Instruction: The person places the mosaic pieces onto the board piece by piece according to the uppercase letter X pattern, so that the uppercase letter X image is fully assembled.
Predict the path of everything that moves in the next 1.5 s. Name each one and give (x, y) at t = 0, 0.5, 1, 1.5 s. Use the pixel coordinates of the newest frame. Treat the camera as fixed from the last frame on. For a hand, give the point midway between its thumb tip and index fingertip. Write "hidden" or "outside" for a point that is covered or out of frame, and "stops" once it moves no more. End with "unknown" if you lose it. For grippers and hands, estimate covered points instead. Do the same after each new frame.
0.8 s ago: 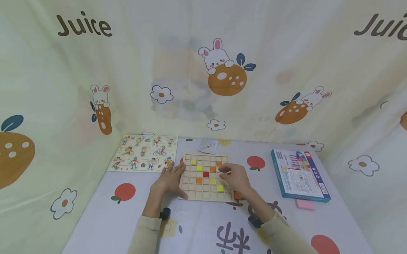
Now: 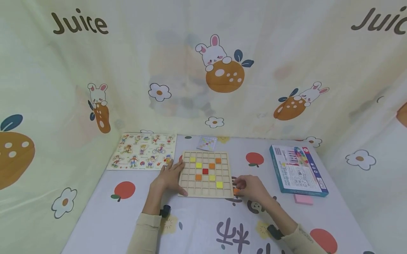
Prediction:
orange square mosaic tile: (237, 191) (238, 191) (227, 183) (208, 180)
right hand: (241, 187) (242, 186) (233, 176) (215, 174)

